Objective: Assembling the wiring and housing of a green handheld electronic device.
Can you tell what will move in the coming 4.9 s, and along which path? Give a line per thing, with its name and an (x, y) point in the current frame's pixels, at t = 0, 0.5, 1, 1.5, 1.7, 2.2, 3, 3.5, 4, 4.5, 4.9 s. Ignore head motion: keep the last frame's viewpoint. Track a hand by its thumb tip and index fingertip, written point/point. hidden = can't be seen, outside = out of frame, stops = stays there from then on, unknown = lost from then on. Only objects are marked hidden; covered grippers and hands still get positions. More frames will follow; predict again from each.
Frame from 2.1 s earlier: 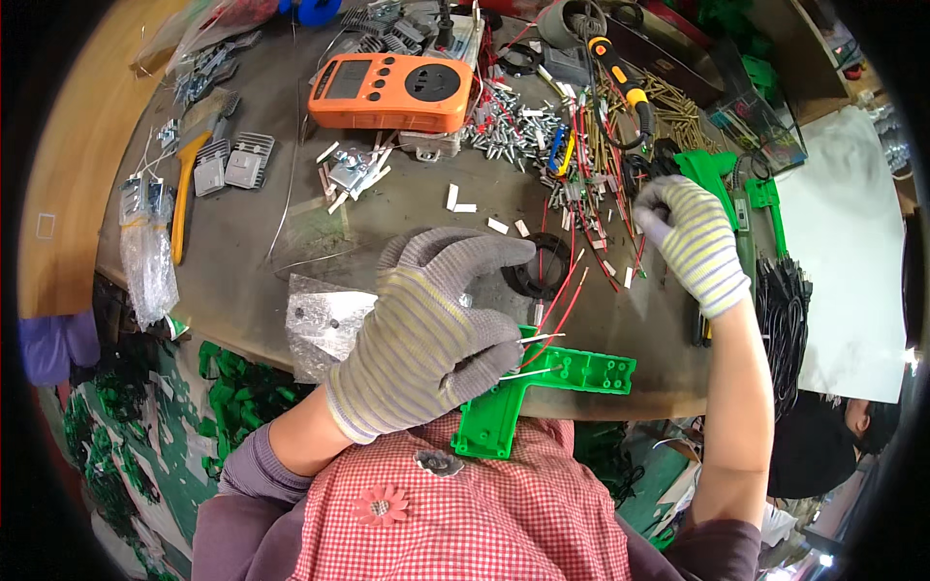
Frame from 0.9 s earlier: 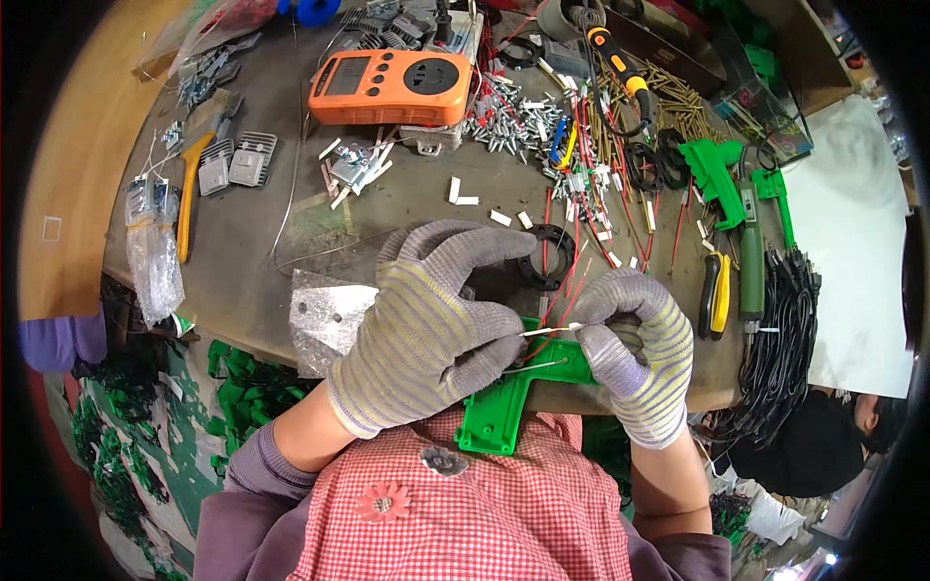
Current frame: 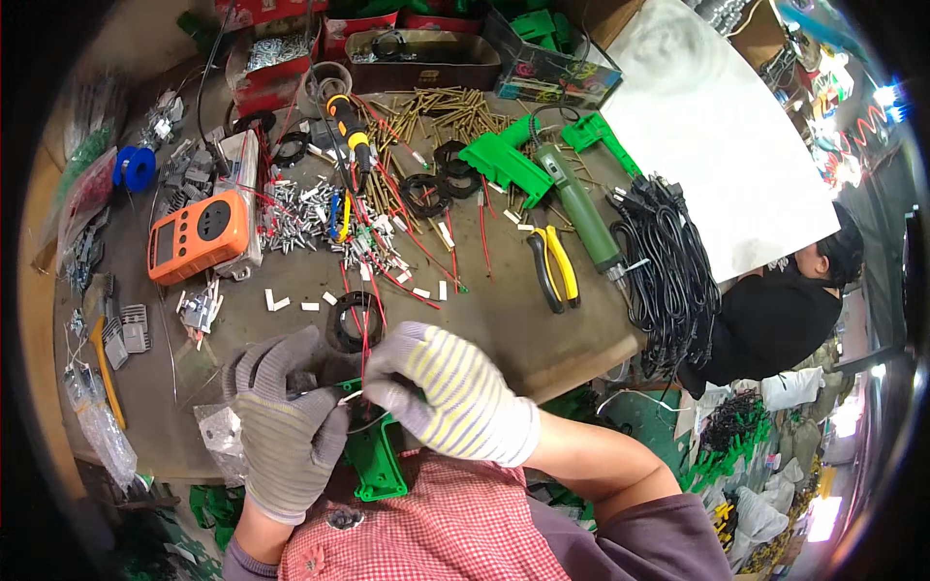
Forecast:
black power cord with blue and brown leads: hidden (681, 273) (704, 242) (548, 194) (498, 208) (479, 216) (456, 223) stops
white insulating sleeve: (352, 397) (321, 403) stops
white insulating sleeve: hidden hidden hidden hidden hidden hidden hidden (327, 377) (312, 398) (367, 396) (355, 391)
left hand: (346, 410)/(323, 396) (349, 412)/(322, 373) (320, 453)/(282, 390) (327, 455)/(302, 387) (260, 410)/(224, 355) (185, 323)/(174, 310) (211, 331)/(202, 327) (322, 394)/(308, 379) (313, 406)/(297, 392) (346, 417)/(336, 390) (352, 409)/(344, 391)
right hand: (383, 384)/(386, 361) (690, 290)/(697, 288) (723, 233)/(716, 243) (584, 164)/(565, 182) (554, 234)/(554, 218) (479, 433)/(483, 394) (394, 382)/(385, 359) (390, 383)/(392, 361) (386, 389)/(384, 373) (385, 399)/(387, 381) (392, 392)/(397, 377)

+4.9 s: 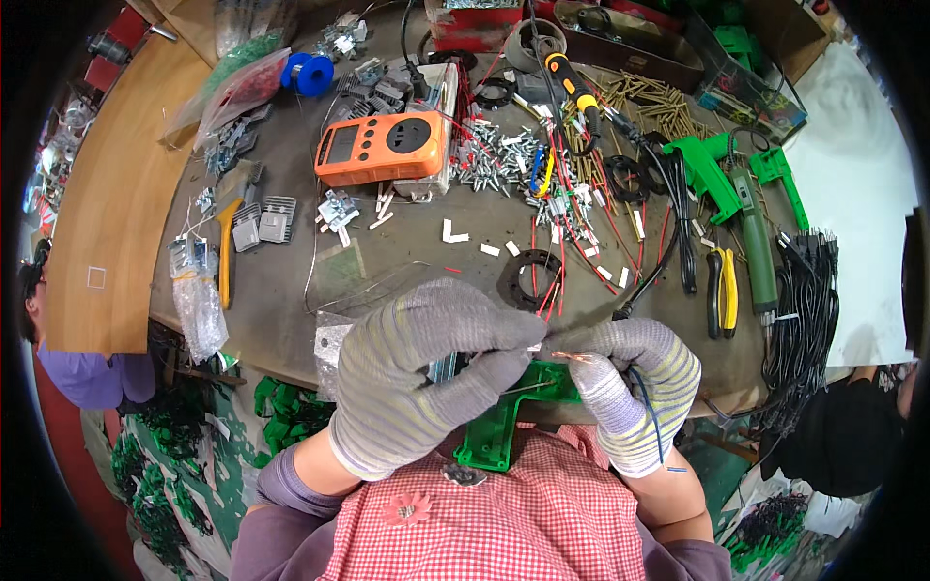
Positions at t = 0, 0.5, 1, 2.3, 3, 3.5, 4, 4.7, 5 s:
black power cord with blue and brown leads: (680, 221) (676, 220) (675, 224) (676, 231) (678, 225) (678, 226) (670, 231) (640, 234) (637, 235)
white insulating sleeve: (535, 349) (549, 362) (563, 373) (545, 384) (545, 355) (557, 364) (546, 381) (528, 404) (526, 407)
left hand: (522, 366)/(526, 345) (528, 378)/(532, 357) (535, 392)/(543, 369) (496, 400)/(494, 375) (440, 359)/(425, 360) (478, 418)/(454, 404) (486, 406)/(479, 389) (458, 381)/(458, 352) (477, 387)/(477, 364)
right hand: (565, 361)/(575, 349) (553, 372)/(556, 360) (568, 387)/(570, 309) (571, 393)/(572, 364) (563, 365)/(569, 350) (546, 365)/(544, 356) (533, 366)/(543, 357) (482, 394)/(491, 374) (484, 398)/(497, 378)

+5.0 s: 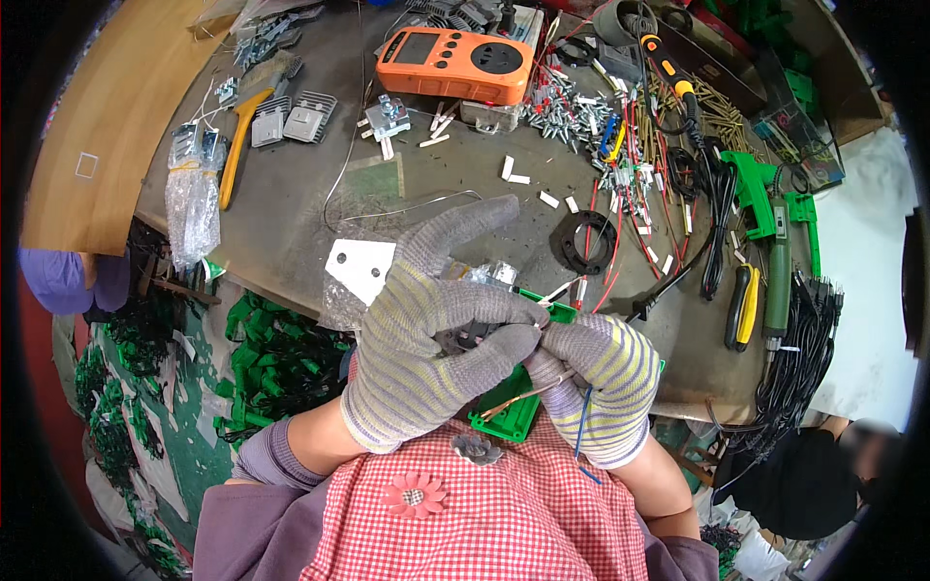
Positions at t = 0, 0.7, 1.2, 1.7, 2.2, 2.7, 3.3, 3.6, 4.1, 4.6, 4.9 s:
black power cord with blue and brown leads: (716, 225) (728, 231) (726, 223) (728, 225) (725, 230) (726, 228) (724, 230) (724, 229) (724, 231) (732, 238) (740, 242)
white insulating sleeve: (567, 375) hidden hidden hidden hidden hidden hidden hidden hidden (597, 384) (597, 384)
left hand: (522, 344)/(524, 318) (555, 368)/(546, 354) (560, 353)/(562, 327) (557, 351)/(559, 327) (562, 363)/(570, 340) (565, 361)/(568, 340) (560, 380)/(560, 363) (558, 365)/(555, 338) (560, 363)/(550, 345) (570, 350)/(597, 291) (608, 303)/(615, 224)
right hand: (523, 357)/(539, 338) (569, 361)/(583, 350) (587, 380)/(610, 352) (589, 361)/(601, 340) (590, 393)/(600, 385) (602, 372)/(618, 368) (582, 391)/(593, 379) (589, 370)/(603, 353) (584, 385)/(594, 367) (658, 433)/(661, 404) (630, 358)/(623, 351)

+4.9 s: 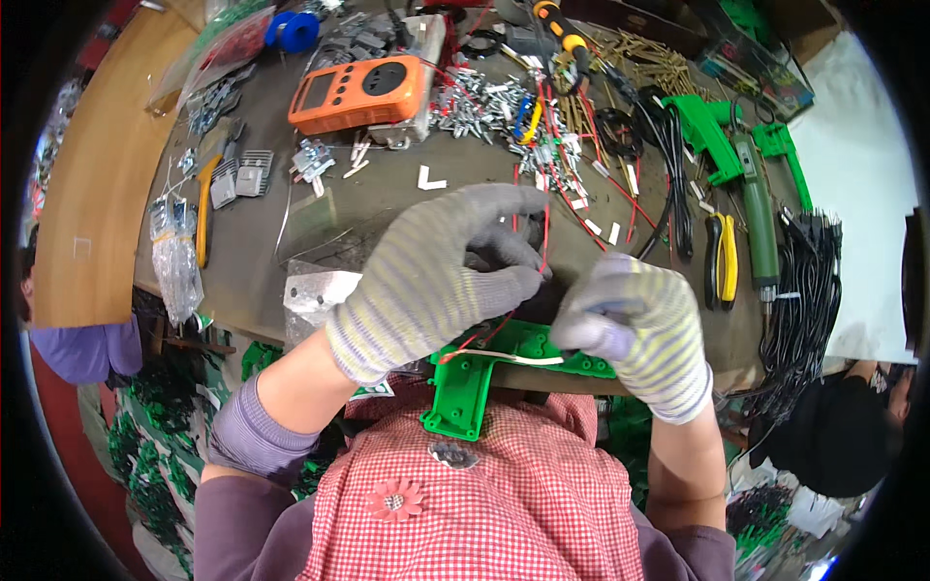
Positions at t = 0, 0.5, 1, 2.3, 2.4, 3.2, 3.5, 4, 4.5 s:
black power cord with blue and brown leads: (676, 189) (671, 186) (664, 185) (654, 182) (655, 186) (652, 179) (646, 181) (653, 179) (633, 176)
left hand: (533, 288)/(535, 204) (538, 286)/(532, 201) (541, 298)/(552, 214) (542, 299)/(551, 215) (544, 303)/(555, 219) (543, 327)/(591, 225) (552, 326)/(589, 220) (552, 318)/(615, 222) (547, 316)/(588, 206)
right hand: (563, 342)/(566, 334) (513, 338)/(557, 329) (568, 318)/(590, 288) (548, 329)/(573, 314) (566, 326)/(590, 306) (592, 349)/(592, 333) (608, 324)/(604, 282) (591, 364)/(602, 375) (584, 314)/(592, 363)

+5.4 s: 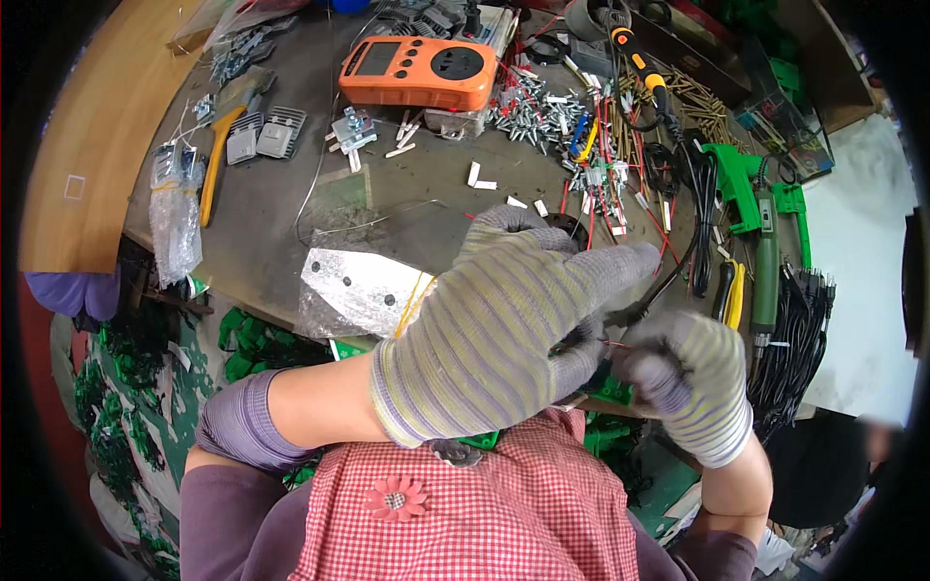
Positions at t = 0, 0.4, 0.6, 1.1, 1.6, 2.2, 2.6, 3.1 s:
black and orange soldering iron: (641, 61) (641, 61) (641, 61) (818, 189) (762, 360) (756, 355) stops
thin silver solder wire: (298, 227) (298, 227) (298, 227) (371, 215) (399, 237) stops
left hand: (582, 345)/(653, 247) (580, 341)/(641, 253) (530, 314)/(540, 164) (409, 231)/(418, 189) (501, 317)/(546, 300) (506, 309)/(554, 290) (508, 316)/(553, 295) (509, 310)/(546, 295)
right hand: (620, 339)/(625, 361) (714, 236)/(712, 216) (656, 107)/(647, 42) (840, 192)/(815, 160) (816, 378)/(780, 357) (806, 369)/(773, 355) (808, 366)/(775, 344) (805, 363)/(771, 353)

